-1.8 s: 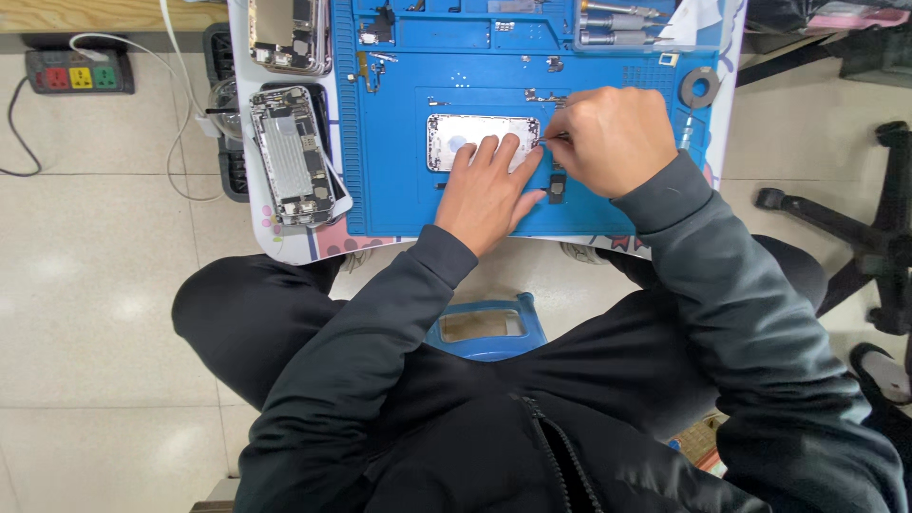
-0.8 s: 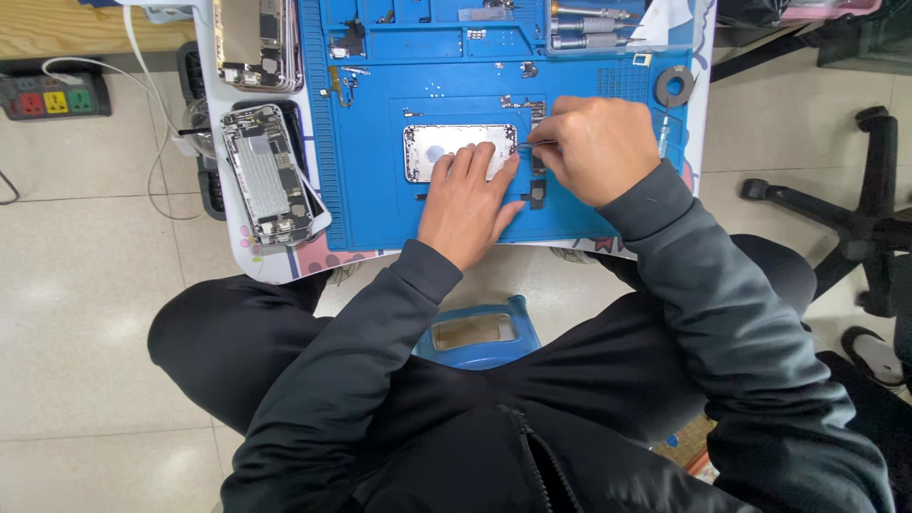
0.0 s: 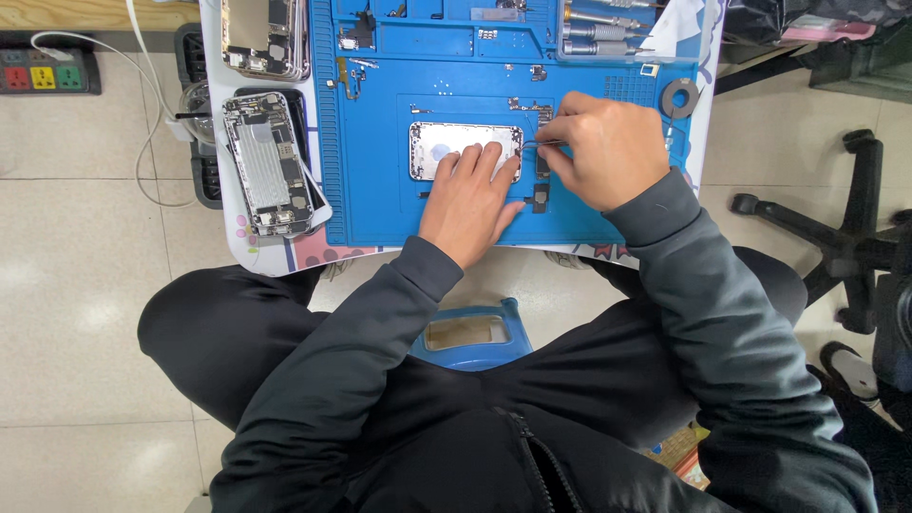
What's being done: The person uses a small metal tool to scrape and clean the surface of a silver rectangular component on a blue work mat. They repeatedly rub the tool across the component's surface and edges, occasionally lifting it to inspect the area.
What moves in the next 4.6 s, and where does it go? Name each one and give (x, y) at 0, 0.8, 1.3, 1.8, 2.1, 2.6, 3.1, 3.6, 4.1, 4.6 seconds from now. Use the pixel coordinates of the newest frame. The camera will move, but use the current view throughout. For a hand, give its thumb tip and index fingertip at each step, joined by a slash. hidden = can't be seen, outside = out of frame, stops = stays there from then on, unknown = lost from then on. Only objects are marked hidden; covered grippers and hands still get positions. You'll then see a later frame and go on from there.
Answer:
thin metal tweezers: (544, 144) (539, 152) (536, 153) (544, 149) (557, 155) (586, 151) (579, 159) (563, 165) (587, 156) (570, 158)
left hand: (521, 202)/(512, 157) (518, 202)/(512, 163) (518, 204)/(516, 164) (519, 175)/(507, 146) (511, 165)/(509, 151) (518, 164)/(514, 138) (500, 167)/(499, 151) (514, 171)/(514, 153) (513, 161)/(513, 142) (510, 158)/(506, 135)
right hand: (541, 146)/(541, 136) (542, 148)/(544, 146) (544, 148)/(544, 147) (544, 143)/(545, 143) (542, 148)/(541, 148) (578, 144)/(572, 130) (572, 153)/(558, 139) (565, 168)/(555, 155) (568, 158)/(563, 146) (565, 155)/(558, 145)

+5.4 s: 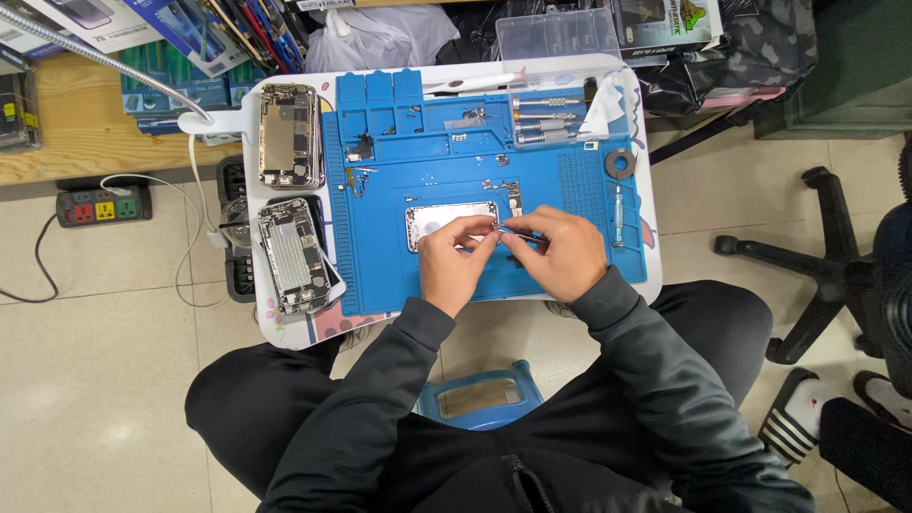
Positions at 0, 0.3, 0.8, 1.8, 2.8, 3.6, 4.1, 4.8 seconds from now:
left hand: (494, 235)/(493, 217) (492, 233)/(491, 216) (494, 234)/(492, 218) (497, 235)/(493, 220) (499, 254)/(496, 237) (504, 258)/(500, 232) (505, 260)/(503, 232) (502, 255)/(492, 234)

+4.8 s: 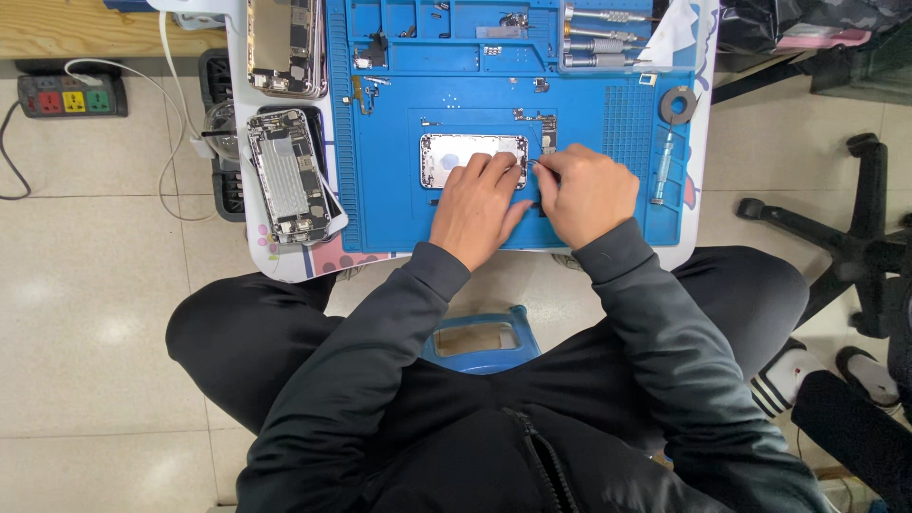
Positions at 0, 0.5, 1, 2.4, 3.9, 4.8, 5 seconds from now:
thin metal tweezers: (543, 167) (541, 166) (553, 164) (532, 155) (543, 148) stops
right hand: (543, 165)/(542, 163) (540, 163)/(540, 163) (544, 161)/(552, 155) (538, 157)/(544, 156) (544, 149)/(546, 143) (538, 151)/(538, 148) (539, 150)/(539, 149)

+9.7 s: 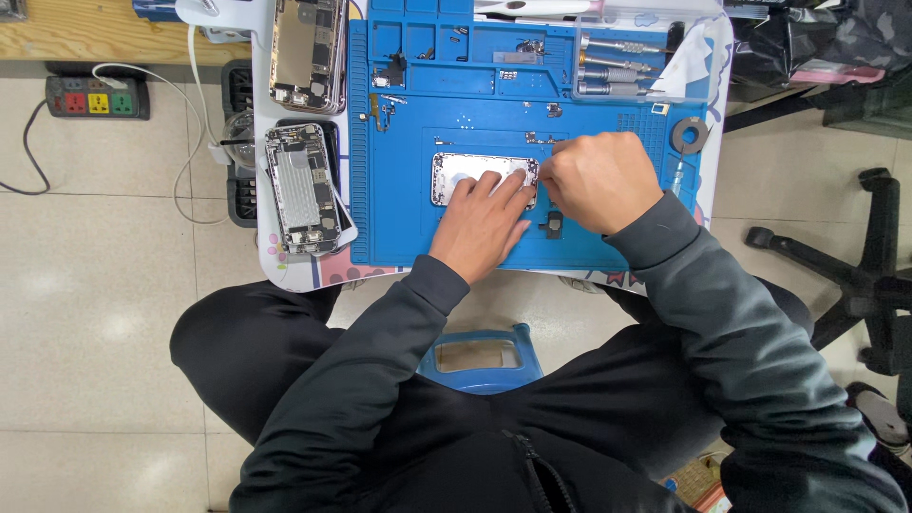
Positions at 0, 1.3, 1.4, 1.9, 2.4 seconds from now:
thin metal tweezers: (542, 170) (598, 189) (596, 191) stops
right hand: (550, 175)/(556, 175) (589, 186)/(590, 175) (591, 188)/(589, 177) (579, 191)/(578, 179) (581, 191)/(581, 179)

